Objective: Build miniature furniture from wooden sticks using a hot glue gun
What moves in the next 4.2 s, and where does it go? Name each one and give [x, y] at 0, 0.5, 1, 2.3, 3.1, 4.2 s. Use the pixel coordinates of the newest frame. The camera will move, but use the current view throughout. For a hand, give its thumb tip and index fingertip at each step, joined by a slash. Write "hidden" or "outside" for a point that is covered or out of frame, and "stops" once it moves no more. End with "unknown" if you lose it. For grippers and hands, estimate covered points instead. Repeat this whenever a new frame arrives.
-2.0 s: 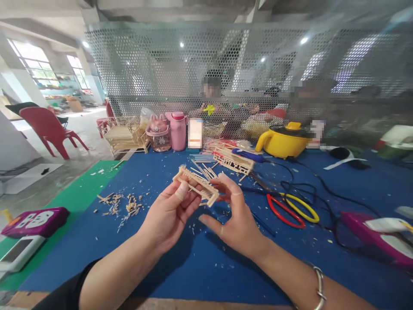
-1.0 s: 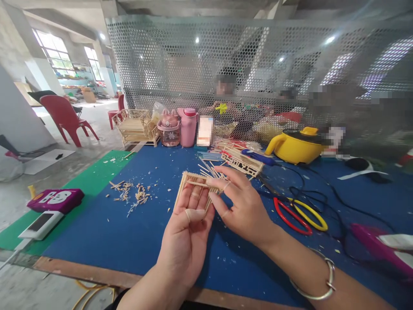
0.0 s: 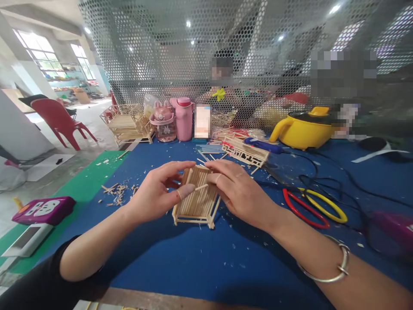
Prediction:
wooden stick furniture frame: [197, 200] [186, 205] [182, 200] stops
short wooden stick: [201, 187] [217, 166] [220, 196] [228, 205] [233, 212] [235, 221]
cutting pliers with dark blue handles: [262, 190] [262, 190] [262, 190] [270, 193] [265, 226] [266, 238]
left hand: [193, 186]/[196, 166] [190, 179]/[191, 173] [231, 204]/[239, 215] [247, 221]/[235, 224] [235, 218]/[244, 217] [240, 225]/[250, 237]
right hand: [215, 183]/[205, 183] [221, 175]/[221, 176] [227, 217]/[222, 214] [300, 241]/[307, 264] [286, 256]/[254, 204] [277, 251]/[247, 213]

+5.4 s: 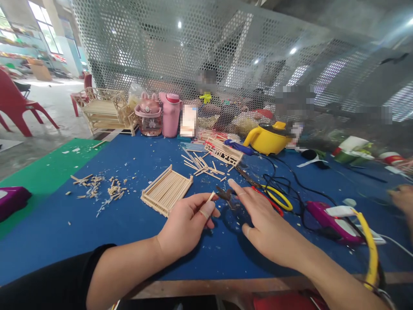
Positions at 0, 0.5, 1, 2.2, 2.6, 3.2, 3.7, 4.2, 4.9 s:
wooden stick furniture frame: [166, 191] [166, 191] [166, 191] [166, 191] [166, 191] [180, 207] stops
short wooden stick: [211, 198] [213, 203] [213, 202] [206, 172] [199, 179] [204, 170] [178, 180] [178, 180] [182, 182]
cutting pliers with dark blue handles: [230, 200] [228, 202] [232, 207] [217, 180] [218, 176] [220, 172] stops
left hand: [216, 200]/[220, 203] [220, 205]/[224, 218] [222, 206]/[227, 215] [204, 173]/[202, 167] [176, 151]/[174, 153] [176, 172]/[176, 179] [172, 176]/[177, 170] [174, 176]/[178, 173] [176, 182]/[183, 182]
right hand: [244, 220]/[230, 182] [245, 222]/[226, 187] [243, 221]/[226, 193] [221, 176]/[193, 166] [203, 183]/[204, 191] [206, 173]/[203, 176] [190, 182]/[188, 186] stops

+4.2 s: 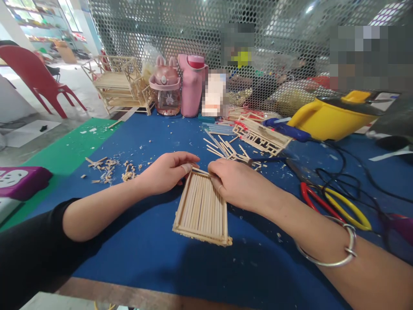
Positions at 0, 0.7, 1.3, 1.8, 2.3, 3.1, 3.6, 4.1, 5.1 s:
short wooden stick: [201, 171] [206, 174] [212, 175] [208, 176] [203, 173] [208, 173] [202, 171] [204, 172] [202, 178]
left hand: [196, 166]/[201, 162] [199, 173]/[207, 173] [198, 170]/[208, 173] [200, 165]/[206, 160] [196, 165]/[200, 161] [194, 171]/[199, 172] [194, 162]/[198, 161] [198, 171]/[200, 166] [195, 165]/[199, 167]
right hand: [215, 175]/[215, 182] [215, 177]/[214, 179] [219, 173]/[218, 176] [216, 177]/[213, 180] [219, 175]/[218, 181] [222, 167]/[218, 171] [215, 173]/[212, 177] [215, 173]/[215, 178] [215, 177]/[213, 181]

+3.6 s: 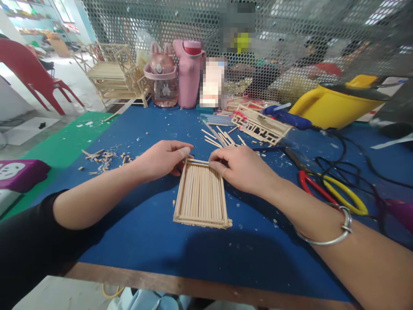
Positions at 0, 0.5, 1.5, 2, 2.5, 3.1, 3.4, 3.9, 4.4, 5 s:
wooden stick furniture frame: [202, 193] [203, 194] [205, 198] [206, 197] [208, 197] [205, 197] [206, 195] [209, 195] [214, 199] [217, 199]
short wooden stick: [200, 161] [202, 162] [200, 167] [200, 165] [202, 165] [209, 165] [212, 164] [210, 163] [201, 167] [203, 166]
left hand: [191, 152]/[195, 151] [195, 161]/[198, 156] [192, 154]/[196, 156] [191, 156]/[192, 168] [194, 158]/[193, 166] [203, 165]/[206, 166] [200, 161]/[202, 165] [199, 162]/[201, 165] [182, 164]/[196, 150] [190, 170]/[192, 167]
right hand: [212, 162]/[210, 167] [213, 162]/[213, 167] [212, 166]/[210, 170] [216, 166]/[212, 169] [214, 166]/[212, 171] [213, 166]/[211, 168] [230, 144]/[225, 149] [217, 161]/[212, 160] [214, 164]/[211, 167] [217, 164]/[212, 169]

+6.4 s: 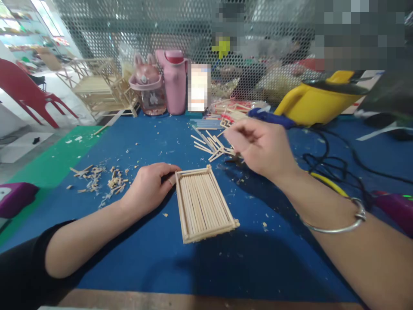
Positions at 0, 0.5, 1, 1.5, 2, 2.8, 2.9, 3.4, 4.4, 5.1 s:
blue hot glue gun: [272, 119] [265, 116] [288, 84] [260, 168] [250, 167] [251, 167] [253, 169] [249, 190] [256, 182] [218, 140]
left hand: [177, 174]/[182, 172] [179, 171]/[182, 174] [177, 170]/[182, 172] [176, 172]/[181, 172] [176, 173]/[181, 174] [176, 174]/[181, 173] [176, 173]/[181, 173] [175, 173]/[181, 173] [175, 174]/[181, 174] [177, 181]/[170, 189]
right hand: [226, 132]/[225, 139] [263, 124]/[264, 106] [276, 101]/[280, 117] [256, 182]/[243, 165] [247, 179]/[240, 169] [248, 179]/[242, 171] [250, 183]/[243, 171] [251, 197]/[237, 177] [253, 193]/[242, 170] [218, 147]/[224, 159]

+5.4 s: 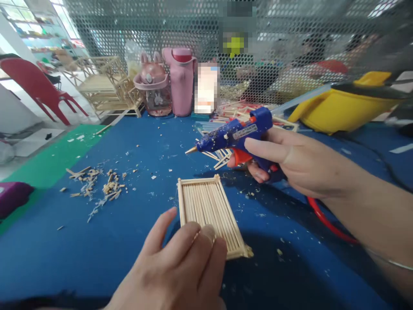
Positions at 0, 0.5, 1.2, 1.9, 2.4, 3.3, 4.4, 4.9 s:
wooden stick furniture frame: [208, 214] [191, 212] [181, 210] stops
short wooden stick: [198, 180] [212, 183] [212, 200] stops
blue hot glue gun: [237, 135] [259, 143] [268, 174] [260, 173] [262, 174] [260, 179] [246, 167] [221, 167]
left hand: [212, 271]/[217, 251] [153, 218]/[173, 230] [172, 177]/[176, 171] [165, 180]/[169, 177] [166, 183]/[171, 180] [167, 185]/[172, 182] [164, 182]/[173, 179] [159, 187]/[172, 182]
right hand: [239, 141]/[236, 151] [261, 149]/[259, 159] [270, 183]/[274, 199] [257, 184]/[272, 202] [257, 186]/[263, 197] [257, 194]/[240, 177] [246, 185]/[246, 174] [217, 182]/[246, 171]

